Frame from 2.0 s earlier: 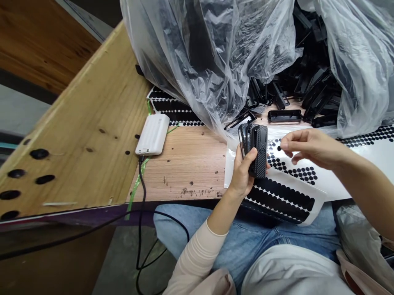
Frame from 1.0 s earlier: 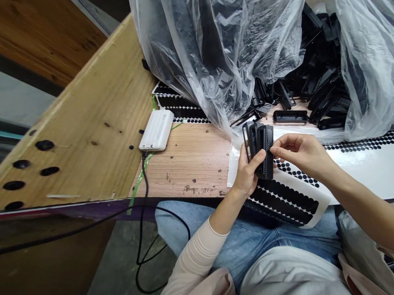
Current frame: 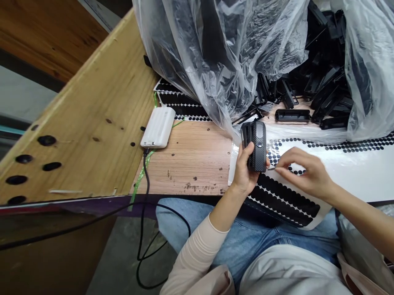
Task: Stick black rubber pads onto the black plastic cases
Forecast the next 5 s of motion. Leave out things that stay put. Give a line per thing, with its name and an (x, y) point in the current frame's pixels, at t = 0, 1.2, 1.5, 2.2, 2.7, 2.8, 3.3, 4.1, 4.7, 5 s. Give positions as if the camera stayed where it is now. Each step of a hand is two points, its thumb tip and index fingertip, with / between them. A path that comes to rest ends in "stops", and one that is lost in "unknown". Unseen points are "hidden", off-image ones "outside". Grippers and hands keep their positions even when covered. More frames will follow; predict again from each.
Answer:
stack of black plastic cases: (255, 145) (267, 152) (267, 152) (267, 153) (265, 149) (263, 147) (258, 144) (262, 143) stops
black plastic case: (292, 116) (292, 116) (292, 116) (292, 116) (291, 116) (290, 119) (282, 144) (273, 152) stops
left hand: (255, 140)/(257, 144) (269, 152)/(268, 147) (269, 151)/(268, 147) (271, 153)/(268, 148) (268, 146)/(266, 145) (266, 145)/(264, 144) (266, 144)/(259, 136) (258, 147)/(263, 140) (268, 150)/(258, 138) (268, 151)/(257, 135)
right hand: (277, 167)/(277, 170) (282, 138)/(284, 143) (281, 137)/(284, 143) (282, 139)/(284, 141) (290, 121)/(292, 111) (291, 122)/(291, 114) (283, 140)/(280, 138) (275, 154)/(273, 132) (280, 145)/(279, 148) (283, 141)/(288, 146)

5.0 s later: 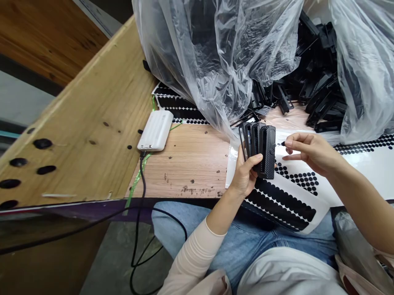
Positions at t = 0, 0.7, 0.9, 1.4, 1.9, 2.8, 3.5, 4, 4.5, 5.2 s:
stack of black plastic cases: (258, 149) (258, 150) (258, 150) (258, 151) (250, 148) (262, 151) stops
black plastic case: (270, 152) (268, 154) (268, 155) (268, 155) (256, 149) (266, 158) stops
round black rubber pad: (283, 143) (271, 153) (271, 153) (270, 153) (255, 148) hidden hidden hidden hidden hidden
left hand: (265, 154)/(254, 139) (263, 155)/(255, 143) (264, 156)/(254, 140) (263, 156)/(254, 139) (249, 151)/(253, 148) (257, 156)/(258, 148) (258, 157)/(260, 143) (259, 157)/(260, 143) (259, 158)/(258, 147) (259, 157)/(257, 146)
right hand: (278, 145)/(283, 149) (269, 157)/(273, 156) (267, 157)/(273, 157) (268, 154)/(275, 147) (264, 169)/(264, 169) (278, 138)/(281, 142) (277, 139)/(280, 143) (275, 140)/(280, 144) (276, 139)/(279, 144) (271, 143)/(276, 115)

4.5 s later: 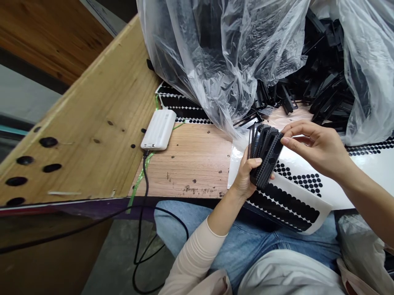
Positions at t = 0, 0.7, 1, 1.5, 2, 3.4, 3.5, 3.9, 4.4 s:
stack of black plastic cases: (264, 153) (265, 153) (274, 157) outside hidden hidden hidden hidden hidden
black plastic case: (269, 161) (270, 161) (280, 170) hidden hidden hidden hidden hidden hidden
sheet of oblong black pads: (288, 206) (288, 206) (288, 206) (288, 206) (294, 197) (301, 198) (302, 198) (290, 196) (285, 194)
left hand: (262, 158)/(262, 147) (263, 158)/(260, 146) (275, 166)/(265, 146) (289, 168)/(282, 156) (289, 171)/(286, 165) (286, 190)/(276, 169) (284, 184)/(274, 178) (277, 181)/(254, 191) (268, 178)/(256, 176)
right hand: (281, 140)/(284, 144) (275, 143)/(281, 115) (276, 138)/(274, 119) outside outside (311, 174)/(309, 176) (315, 179)/(313, 175) (300, 192)/(291, 176) (300, 189)/(288, 178)

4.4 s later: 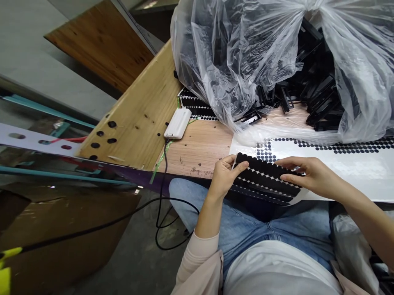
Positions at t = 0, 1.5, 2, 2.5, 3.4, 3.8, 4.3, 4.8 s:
sheet of oblong black pads: (267, 179) (260, 174) stops
round black rubber pad: hidden hidden hidden hidden hidden hidden (277, 153) (264, 148)
left hand: (251, 163)/(245, 164) (282, 173)/(283, 175) (283, 172)/(282, 173) (283, 172)/(284, 173) (259, 143)/(273, 149) (261, 143)/(269, 150) (261, 143)/(271, 150) (261, 144)/(273, 150)

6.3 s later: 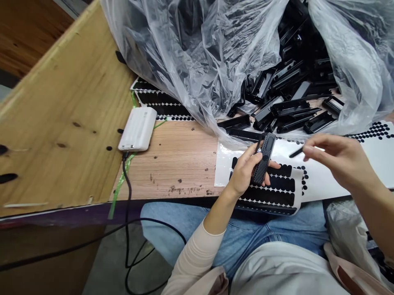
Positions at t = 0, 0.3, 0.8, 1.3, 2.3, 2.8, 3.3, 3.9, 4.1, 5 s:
black plastic case: (263, 159) (263, 160) (263, 160) (262, 161) (263, 161) (255, 151) (256, 152) (251, 150) (247, 148) (251, 152)
black plastic case: (289, 107) (289, 107) (289, 107) (289, 107) (290, 108) (275, 144) (282, 176) (260, 150) (255, 149) (260, 153)
oblong black rubber pad: (296, 152) (272, 144) (270, 145) (269, 146) (270, 146) (256, 138) (257, 138) hidden hidden hidden
left hand: (263, 151)/(268, 144) (263, 153)/(270, 145) (264, 153)/(271, 144) (264, 153)/(270, 143) (264, 153)/(269, 150) (257, 146)/(262, 143) (252, 143)/(263, 147) (262, 155)/(259, 147) (255, 152)/(255, 145) (258, 148)/(257, 144)
right hand: (298, 154)/(300, 157) (274, 139)/(277, 143) (272, 142)/(275, 145) (272, 142)/(274, 145) (287, 116)/(286, 112) (281, 133)/(279, 137) (289, 191)/(272, 174) (276, 135)/(275, 136) (287, 142)/(286, 146) (267, 153)/(273, 156)

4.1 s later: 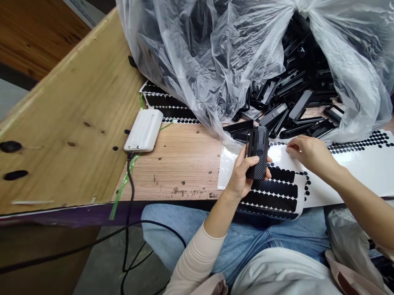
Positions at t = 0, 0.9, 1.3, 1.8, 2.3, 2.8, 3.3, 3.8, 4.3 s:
black plastic case: (252, 152) (256, 155) (255, 155) (256, 154) (257, 154) (260, 157) (261, 158) stops
black plastic case: (260, 152) (265, 157) (264, 156) (265, 156) (267, 156) (270, 159) (271, 160) stops
oblong black rubber pad: hidden hidden hidden hidden hidden hidden (298, 157) (280, 147) (278, 148)
left hand: (260, 156)/(260, 149) (264, 152)/(262, 148) (265, 152)/(261, 148) (266, 153)/(260, 147) (267, 154)/(261, 147) (270, 155)/(265, 151) (268, 154)/(267, 153) (271, 158)/(269, 153) (272, 159)/(269, 153)
right hand: (290, 147)/(288, 151) (273, 157)/(278, 160) (267, 159)/(272, 158) (264, 156)/(271, 158) (270, 156)/(271, 158) (286, 157)/(288, 159) (301, 157)/(303, 159) (282, 142)/(285, 147) (280, 143)/(284, 147)

